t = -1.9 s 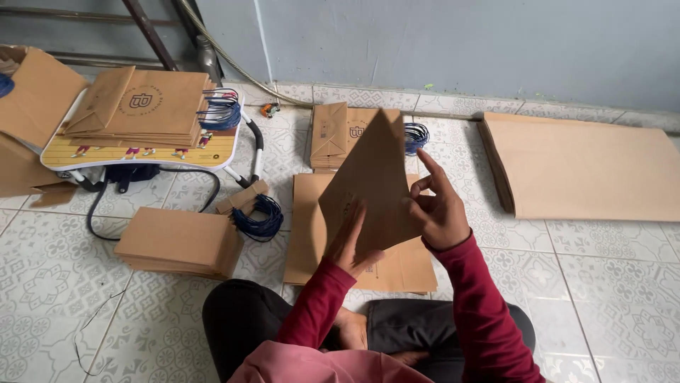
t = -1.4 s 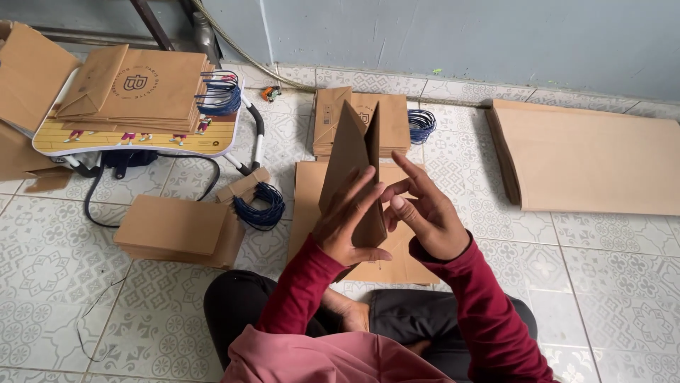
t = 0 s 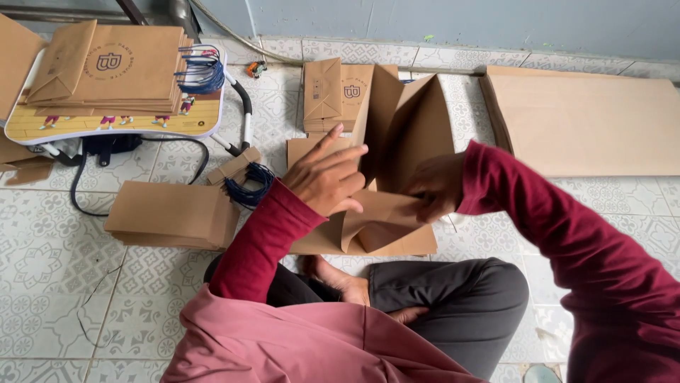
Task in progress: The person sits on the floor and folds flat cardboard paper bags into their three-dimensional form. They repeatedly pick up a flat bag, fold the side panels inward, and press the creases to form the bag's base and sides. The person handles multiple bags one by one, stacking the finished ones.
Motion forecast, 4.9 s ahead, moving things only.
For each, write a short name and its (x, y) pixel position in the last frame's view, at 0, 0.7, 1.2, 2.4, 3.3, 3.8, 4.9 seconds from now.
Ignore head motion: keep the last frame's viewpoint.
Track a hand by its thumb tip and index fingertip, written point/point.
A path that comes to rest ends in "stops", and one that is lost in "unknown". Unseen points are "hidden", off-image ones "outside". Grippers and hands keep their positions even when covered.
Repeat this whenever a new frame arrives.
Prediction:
brown paper bag with printed logo: (395, 165) (404, 158) (412, 157) (413, 158) (397, 159) (398, 160) (398, 165)
left hand: (362, 210)/(351, 185) (369, 178)/(379, 155) (369, 208)/(389, 165) (376, 199)/(375, 195) (354, 186)/(345, 188) (376, 206)/(373, 210) (356, 164)/(333, 135)
right hand: (424, 224)/(425, 206) (428, 178)/(424, 161) (418, 175)/(396, 135) (411, 208)/(403, 198) (405, 203)/(407, 201) (397, 204)/(392, 191) (430, 204)/(425, 202)

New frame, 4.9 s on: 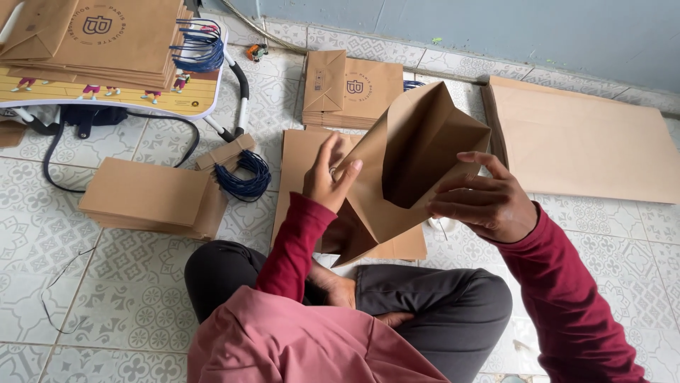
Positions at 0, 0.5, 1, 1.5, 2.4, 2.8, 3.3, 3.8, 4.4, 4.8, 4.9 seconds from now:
brown paper bag with printed logo: (402, 170) (406, 199) (413, 198) (420, 196) (397, 165) (414, 180) (410, 171) (396, 165) (401, 177) (401, 178) (389, 179)
left hand: (358, 164)/(336, 131) (366, 173)/(377, 168) (384, 164)/(391, 163) (358, 148)/(359, 142) (381, 230)/(366, 217) (375, 225)/(367, 207) (388, 186)/(392, 171) (377, 203)/(381, 178) (378, 201)/(373, 197) (380, 206)/(375, 204) (365, 198)/(361, 194)
right hand: (434, 214)/(428, 212) (410, 162)/(409, 131) (403, 153)/(409, 156) (431, 136)/(429, 139) (404, 190)/(400, 142) (430, 230)/(394, 220) (439, 180)/(421, 152) (402, 213)/(407, 170) (408, 211)/(402, 196) (384, 213)/(385, 205) (409, 204)/(412, 202)

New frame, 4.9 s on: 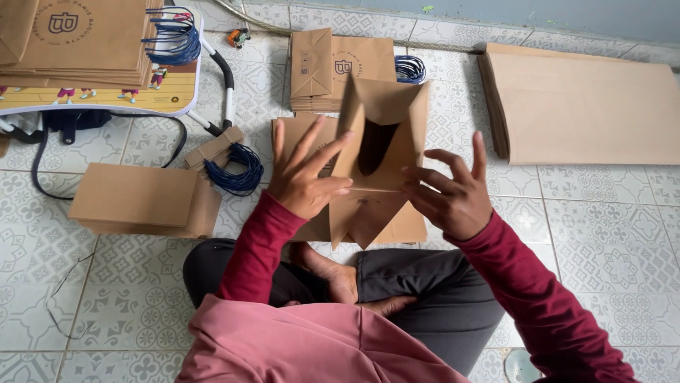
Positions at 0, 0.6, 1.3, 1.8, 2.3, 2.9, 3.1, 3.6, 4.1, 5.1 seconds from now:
brown paper bag with printed logo: (378, 165) (385, 158) (375, 149) (389, 166) (416, 207) (401, 183) (377, 150) (361, 178) (361, 164) (333, 186)
left hand: (355, 187)/(350, 182) (379, 196)/(377, 201) (386, 205)/(389, 188) (342, 149)/(342, 159) (370, 167)/(376, 172) (333, 143)/(342, 150) (335, 184)/(346, 177) (310, 213)/(327, 208) (314, 219)/(322, 208) (307, 265)/(293, 247)
right hand: (400, 190)/(403, 187) (405, 191)/(400, 182) (429, 185)/(430, 179) (444, 223)/(435, 191) (400, 146)/(411, 145) (461, 165)/(464, 108) (445, 182)/(451, 145) (408, 212)/(419, 191) (414, 211)/(426, 195) (398, 217)/(394, 183)

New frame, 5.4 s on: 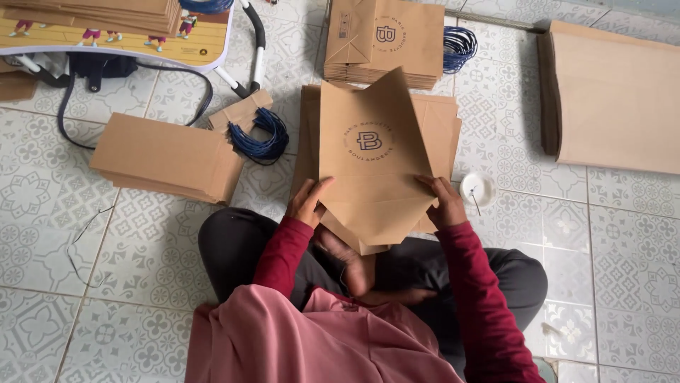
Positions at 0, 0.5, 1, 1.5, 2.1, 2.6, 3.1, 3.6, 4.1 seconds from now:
left hand: (323, 202)/(333, 174) (331, 196)/(341, 168) (337, 191)/(345, 176) (337, 187)/(341, 180) (345, 187)/(344, 180) (336, 194)/(346, 189) (333, 190)/(336, 188) (336, 180)/(330, 178) (361, 196)/(352, 171)
right hand: (415, 196)/(414, 173) (417, 200)/(425, 173) (415, 195)/(417, 177) (413, 192)/(408, 181) (409, 189)/(417, 188) (410, 198)/(407, 191) (421, 201)/(412, 195) (414, 186)/(426, 165) (395, 197)/(400, 173)

